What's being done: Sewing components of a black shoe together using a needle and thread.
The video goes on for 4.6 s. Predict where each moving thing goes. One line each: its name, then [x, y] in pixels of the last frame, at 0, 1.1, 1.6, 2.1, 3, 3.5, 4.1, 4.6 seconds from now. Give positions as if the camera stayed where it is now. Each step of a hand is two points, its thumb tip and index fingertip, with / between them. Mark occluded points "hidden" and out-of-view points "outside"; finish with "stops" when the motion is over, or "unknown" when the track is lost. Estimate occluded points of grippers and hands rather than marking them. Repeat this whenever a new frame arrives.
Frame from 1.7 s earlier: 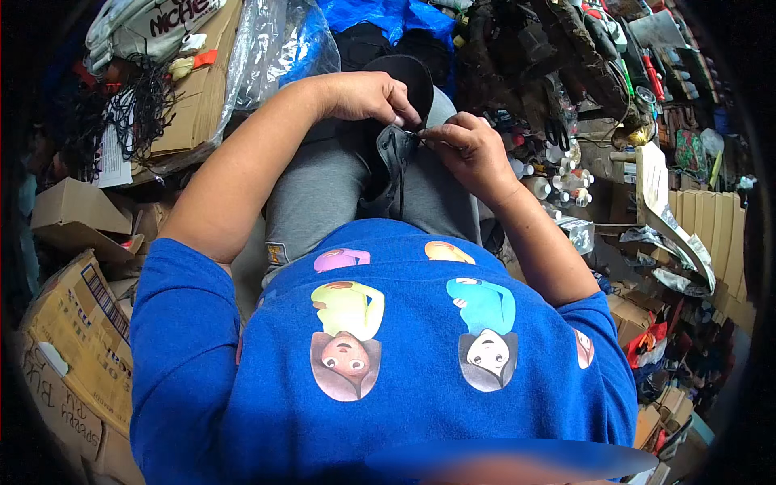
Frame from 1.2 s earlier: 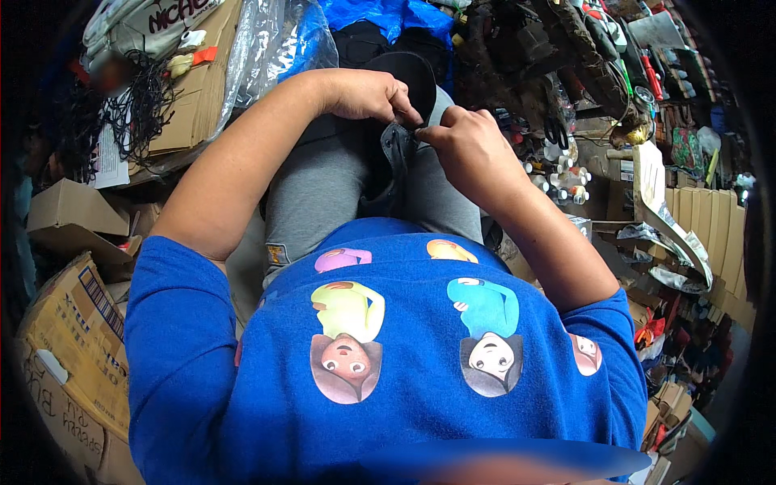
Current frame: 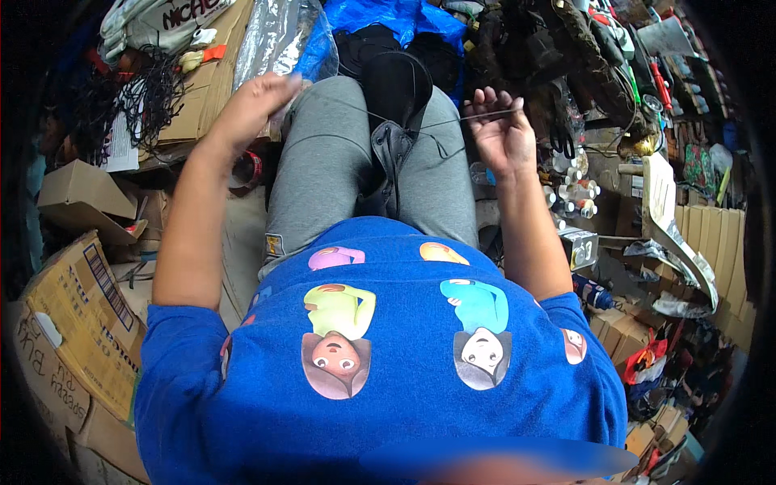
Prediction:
black leather shoe upper: [392, 131] [405, 126] [400, 139] [403, 153] [404, 147] stops
black thread: [427, 126] [317, 112] [317, 112] [317, 112] hidden hidden [464, 178] [464, 171]
left hand: [322, 102]/[310, 119] [400, 190]/[398, 154] [402, 183]/[397, 152] [426, 139]/[432, 119] [416, 133]/[429, 127] [407, 140]/[430, 127] [408, 141]/[433, 132] [409, 141]/[434, 133]
right hand: [524, 99]/[503, 96] [426, 111]/[451, 80] [418, 123]/[426, 121] [439, 174]/[446, 165] [458, 170]/[446, 153] [452, 164]/[441, 150] stops

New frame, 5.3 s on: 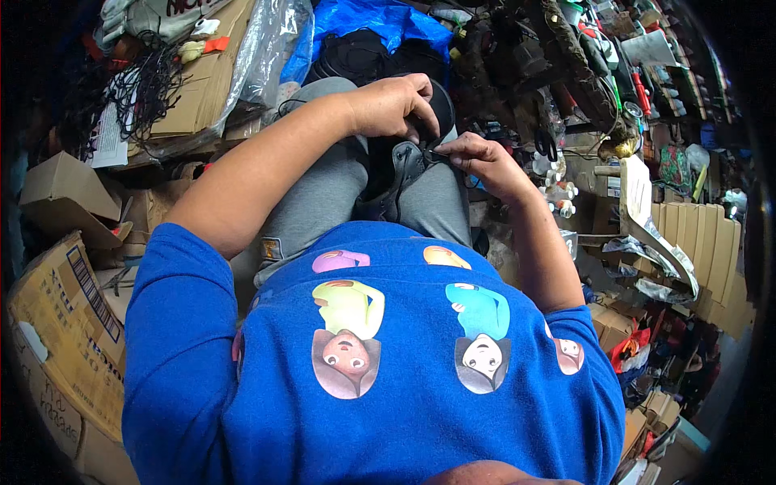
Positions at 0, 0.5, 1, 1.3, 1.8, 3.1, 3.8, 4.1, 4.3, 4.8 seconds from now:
black thread: [458, 172] [299, 104] [355, 146] [367, 97] [372, 138] [307, 105] [311, 104] [309, 104] [422, 148] [438, 161]
left hand: [408, 144]/[435, 135] [401, 126]/[430, 90] [328, 110]/[339, 94] [292, 43]/[292, 37] [346, 142]/[360, 133] [374, 145]/[396, 142] [387, 142]/[401, 131] [398, 148]/[398, 139] [389, 134]/[391, 128] [394, 136]/[402, 135]
right hand: [453, 164]/[438, 153] [439, 159]/[431, 149] [445, 173]/[428, 158] [447, 172]/[429, 157] [444, 177]/[426, 157] [448, 161]/[428, 149] [431, 165]/[423, 146] [422, 151]/[421, 144] [431, 155]/[434, 148] [457, 187]/[459, 177]

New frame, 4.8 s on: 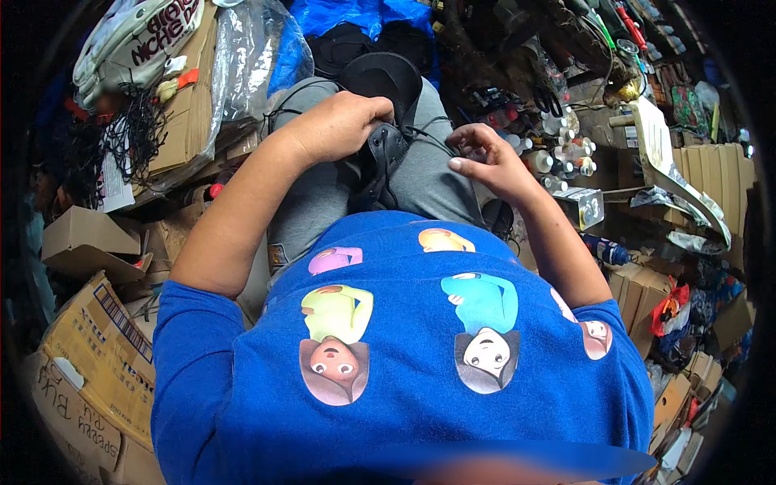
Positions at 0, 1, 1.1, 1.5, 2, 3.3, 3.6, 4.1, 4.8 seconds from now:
black thread: [429, 138] [413, 129] [416, 129] [421, 131] [411, 126] [416, 117] [408, 127] [417, 121] [417, 134]
left hand: [376, 123]/[385, 119] [304, 138]/[320, 129] [238, 145]/[249, 131] [283, 89]/[301, 110] [57, 136]/[50, 131] [334, 122]/[324, 118] [385, 109]/[388, 85] [392, 110]/[389, 96] [399, 111]/[396, 97]
right hand: [453, 161]/[454, 150] [461, 131]/[451, 126] [498, 141]/[496, 130] [535, 62]/[527, 71] [589, 205]/[593, 197] [443, 123]/[442, 110] [415, 130]/[418, 124] [451, 106]/[456, 103] [433, 142]/[434, 137]

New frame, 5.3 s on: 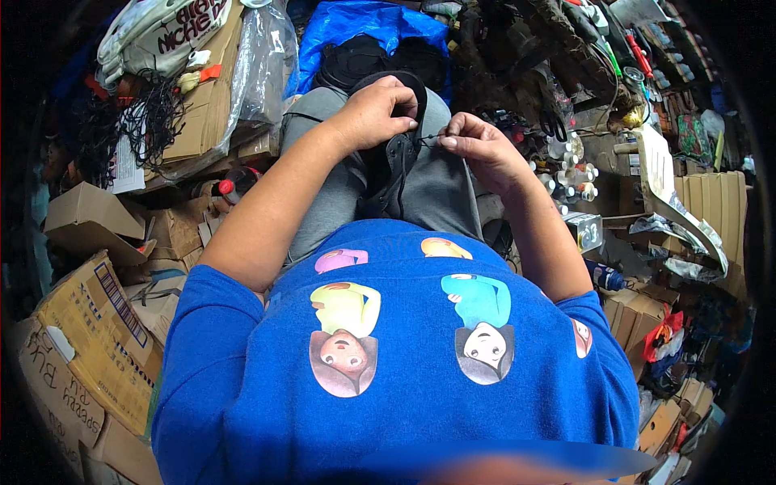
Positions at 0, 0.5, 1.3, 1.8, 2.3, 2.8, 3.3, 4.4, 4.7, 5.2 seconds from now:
black leather shoe upper: [398, 145] [398, 146] [390, 137] [396, 148] [391, 143] [391, 142] [391, 143] [386, 134] stops
sewing needle: hidden hidden [467, 139] [472, 127] [422, 133] [413, 136] hidden hidden hidden hidden
left hand: [409, 126]/[407, 114] [410, 127]/[407, 115] [292, 132]/[286, 135] [396, 132]/[403, 101] [408, 136]/[404, 126] [401, 134]/[411, 128] [385, 125]/[409, 125] [320, 104]/[311, 123] [298, 68]/[294, 101] [253, 103]/[257, 109]
right hand: [450, 145]/[451, 136] [465, 122]/[459, 107] [475, 143]/[480, 147] [483, 136]/[477, 126] [445, 132]/[435, 123] [435, 146]/[423, 138] [434, 145]/[427, 146] [485, 85]/[467, 91] [489, 93]/[489, 120] [514, 147]/[514, 138]

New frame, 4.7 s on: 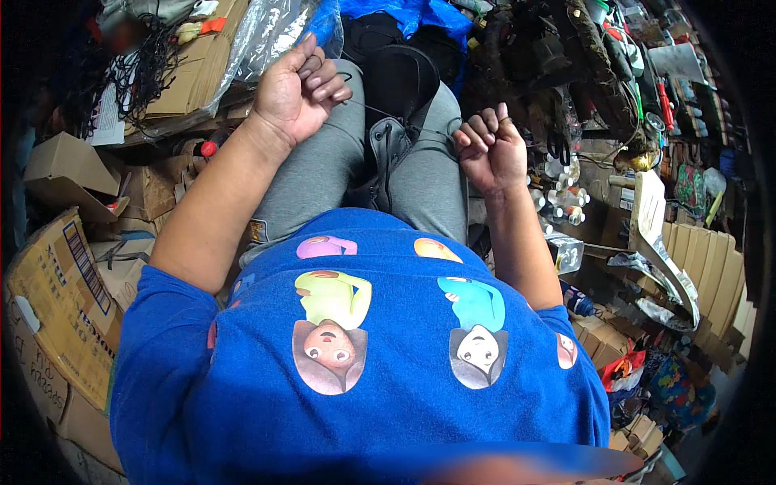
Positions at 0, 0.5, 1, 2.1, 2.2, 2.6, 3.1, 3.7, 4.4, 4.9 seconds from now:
sewing needle: hidden hidden hidden [451, 141] [438, 136] [433, 137] [425, 133] [428, 138] [423, 130] [429, 132]
black thread: [430, 130] [435, 137] [451, 148] [439, 161] [438, 161] [430, 154] [426, 152] [432, 155] stops
left hand: [310, 34]/[298, 70] [252, 65]/[255, 72] [383, 177]/[393, 132] [423, 118]/[434, 99] [418, 113]/[432, 101] [415, 115]/[430, 111] [410, 115]/[430, 112] [407, 120]/[431, 117] [400, 123]/[431, 114] [403, 126]/[433, 118]
right hand: [507, 103]/[501, 131] [517, 161]/[518, 151] [424, 103]/[444, 79] [466, 166]/[468, 161] [463, 164]/[454, 147] [454, 153]/[445, 139] [446, 153]/[436, 138] [450, 161]/[438, 141] [439, 144]/[425, 133] [446, 145]/[432, 134]

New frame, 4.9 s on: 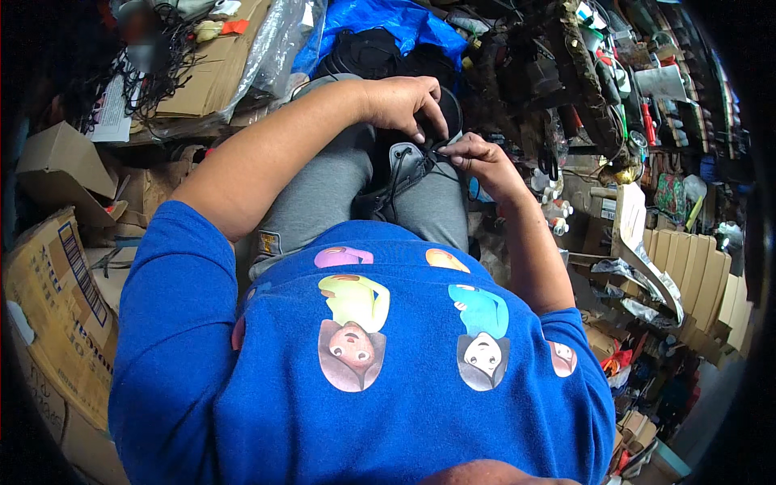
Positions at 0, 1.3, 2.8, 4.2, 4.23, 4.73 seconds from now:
black thread: [444, 171] [348, 106] [384, 121] [428, 161] [428, 161] [424, 152]
left hand: [414, 143]/[442, 137] [384, 176]/[364, 169] [325, 99]/[356, 94] [391, 142]/[412, 137] [392, 144]/[411, 137] [406, 148]/[408, 141]
right hand: [452, 163]/[439, 152] [448, 176]/[435, 156] [448, 181]/[433, 157] [440, 170]/[433, 150] [438, 170]/[433, 150] [430, 153]/[432, 147]

